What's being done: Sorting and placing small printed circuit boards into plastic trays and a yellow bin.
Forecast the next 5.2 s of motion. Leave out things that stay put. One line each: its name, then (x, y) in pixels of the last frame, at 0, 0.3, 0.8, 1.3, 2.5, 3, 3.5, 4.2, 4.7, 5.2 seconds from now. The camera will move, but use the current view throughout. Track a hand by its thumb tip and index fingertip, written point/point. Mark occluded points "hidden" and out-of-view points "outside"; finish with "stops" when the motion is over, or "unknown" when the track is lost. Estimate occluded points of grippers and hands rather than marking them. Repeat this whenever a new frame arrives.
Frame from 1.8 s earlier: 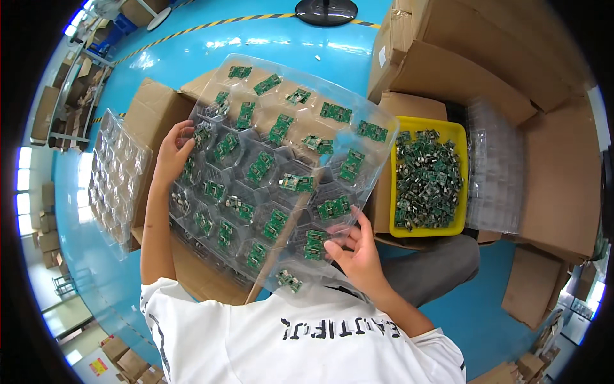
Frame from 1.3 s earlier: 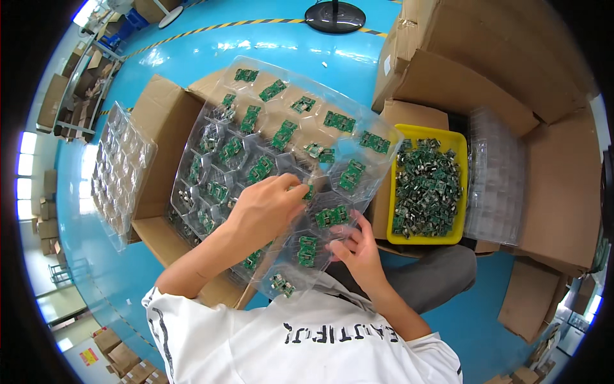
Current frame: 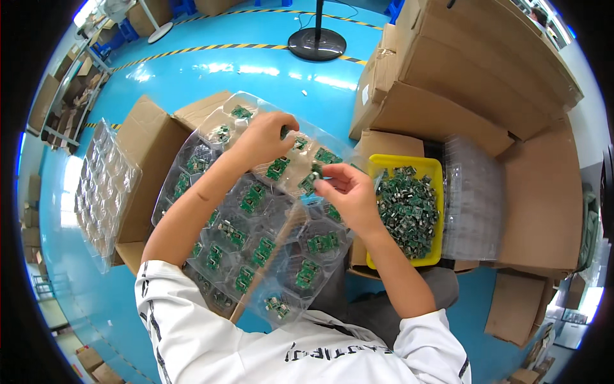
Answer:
small green circuit board: (311, 180) (389, 175) (414, 183) (363, 107) (348, 162) hidden hidden hidden hidden hidden
small green circuit board: (199, 161) (199, 161) (199, 161) (199, 161) (199, 161) (212, 160) (195, 150) (151, 222) hidden hidden
left hand: (289, 136)/(293, 130) (299, 148)/(298, 136) (301, 152)/(295, 141) (307, 147)/(303, 136) (321, 167)/(330, 137) (213, 168)/(212, 149) (203, 153)/(201, 138) (149, 212)/(154, 211) (210, 245)/(193, 231) (209, 238)/(197, 232)
right hand: (321, 184)/(321, 172) (395, 180)/(396, 171) (417, 162)/(413, 175) (341, 103)/(332, 104) (353, 137)/(343, 138) (447, 181)/(444, 185) (286, 147)/(278, 140) (245, 136)/(247, 128) (246, 135)/(245, 131) (238, 125)/(239, 121)

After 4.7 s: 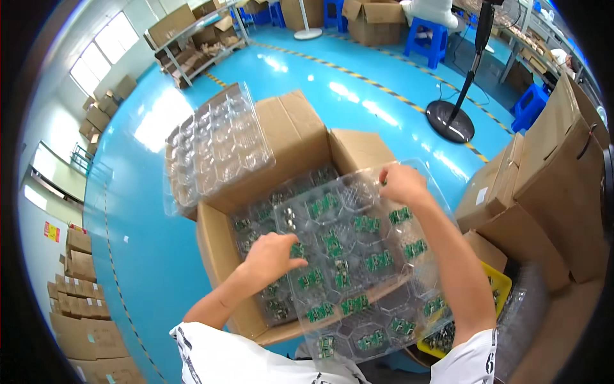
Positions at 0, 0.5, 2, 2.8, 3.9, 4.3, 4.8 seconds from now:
small green circuit board: (326, 347) (326, 347) (326, 347) (326, 347) (328, 339) (310, 345) hidden
left hand: (304, 263)/(293, 242) (305, 256)/(294, 244) (322, 353)/(316, 344) (323, 339)/(327, 323) (321, 347)/(330, 332) (314, 354)/(316, 336) (489, 327)/(499, 312)
right hand: (387, 187)/(385, 182) (393, 178)/(393, 174) (488, 300)/(482, 301) (485, 309)/(479, 307) (491, 315)/(489, 315) (489, 289)/(487, 283) (521, 305)/(512, 295)

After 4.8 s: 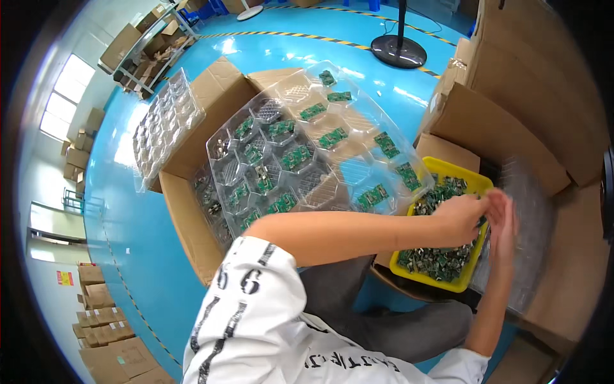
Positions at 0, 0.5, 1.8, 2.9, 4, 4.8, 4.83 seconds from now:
clear plastic tray of circuit boards: (307, 163) (307, 163) (318, 187) (502, 233) (507, 250) stops
handful of green circuit boards: hidden hidden hidden hidden (523, 279) (511, 314) (516, 315)
left hand: (474, 232)/(482, 211) (263, 168)/(259, 151) (449, 269)/(453, 253) (442, 237)/(450, 209) (500, 229)/(499, 226) (512, 221)/(512, 214) (515, 217)/(515, 212)
right hand: (510, 200)/(494, 191) (455, 173)/(455, 159) (405, 186)/(399, 186) (529, 300)/(531, 285) (521, 283)/(522, 271) (504, 317)/(512, 295) (510, 319)/(515, 298)

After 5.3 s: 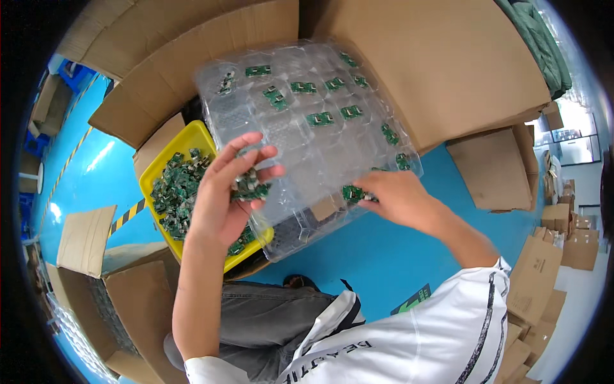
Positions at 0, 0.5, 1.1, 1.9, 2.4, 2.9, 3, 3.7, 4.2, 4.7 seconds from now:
handful of green circuit boards: (365, 195) (318, 229) (208, 259) (211, 212) (194, 190) (193, 181) (186, 198) (195, 187) (197, 182) hidden
handful of green circuit boards: (249, 186) (205, 255) (173, 260) (167, 213) (166, 183) (168, 180) (171, 180) (166, 180) (176, 178) hidden
left hand: (249, 150)/(256, 141) (218, 254)/(220, 234) (181, 247)/(179, 243) (163, 190)/(176, 172) (163, 184)/(173, 168) (166, 186)/(168, 187) (166, 185)/(169, 185) (163, 177)/(175, 163) (172, 171)/(178, 165) (182, 178)/(181, 156)
right hand: (368, 201)/(364, 184) (316, 243)/(301, 227) (196, 266)/(196, 250) (195, 214)/(194, 184) (176, 187)/(178, 175) (182, 170)/(185, 186) (180, 168)/(182, 187) (177, 188)/(182, 181) (181, 182)/(189, 180) (189, 146)/(191, 160)

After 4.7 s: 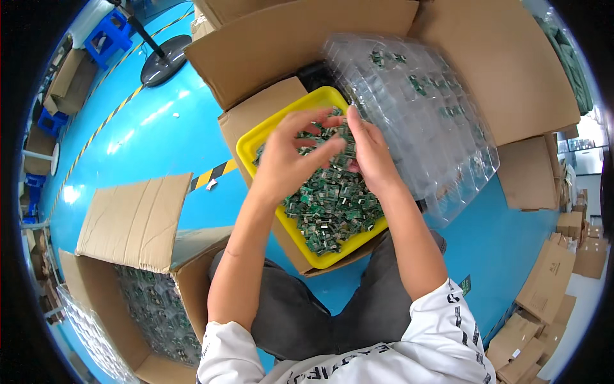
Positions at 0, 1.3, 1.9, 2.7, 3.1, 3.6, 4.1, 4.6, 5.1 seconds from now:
handful of green circuit boards: hidden hidden hidden hidden hidden hidden (454, 100) (427, 108) (478, 162)
handful of green circuit boards: hidden hidden hidden hidden hidden (359, 38) (410, 83) (381, 113) (332, 166)
left hand: (333, 143)/(329, 118) (372, 103)/(366, 101) (329, 143)/(330, 130) (301, 155)/(296, 134) (371, 60)/(367, 49) (363, 47)/(360, 42) (408, 91)/(416, 73) (404, 82)/(406, 72) (328, 150)/(334, 140)
right hand: (351, 108)/(329, 126) (377, 116)/(376, 100) (332, 148)/(329, 120) (373, 114)/(366, 102) (383, 59)/(383, 54) (440, 74)/(437, 75) (451, 96)/(445, 89) (431, 116)/(424, 101) (472, 153)/(452, 143)

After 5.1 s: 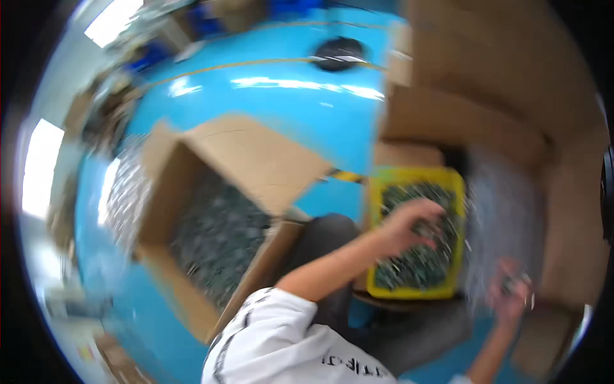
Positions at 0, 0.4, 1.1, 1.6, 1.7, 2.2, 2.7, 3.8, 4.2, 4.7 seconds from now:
handful of green circuit boards: (513, 288) (426, 246) (437, 250) (446, 251) (429, 248) (440, 241) (437, 245) hidden hidden hidden
handful of green circuit boards: (425, 228) (398, 223) (403, 213) (405, 228) (410, 225) (402, 217) (409, 220) hidden hidden hidden
left hand: (430, 217)/(436, 213) (415, 231)/(416, 228) (423, 221)/(418, 215) (421, 208)/(423, 213) (418, 202)/(427, 214) (413, 209)/(415, 212) (416, 207)/(415, 219) (405, 211)/(412, 197) (362, 207)/(368, 193) (372, 210)/(374, 201)
right hand: (513, 279)/(505, 265) (416, 239)/(410, 238) (426, 233)/(432, 224) (429, 236)/(441, 222) (416, 234)/(431, 218) (424, 228)/(424, 221) (423, 230)/(421, 227) (406, 216)/(412, 209) (393, 216)/(399, 199) (379, 214)/(389, 205)

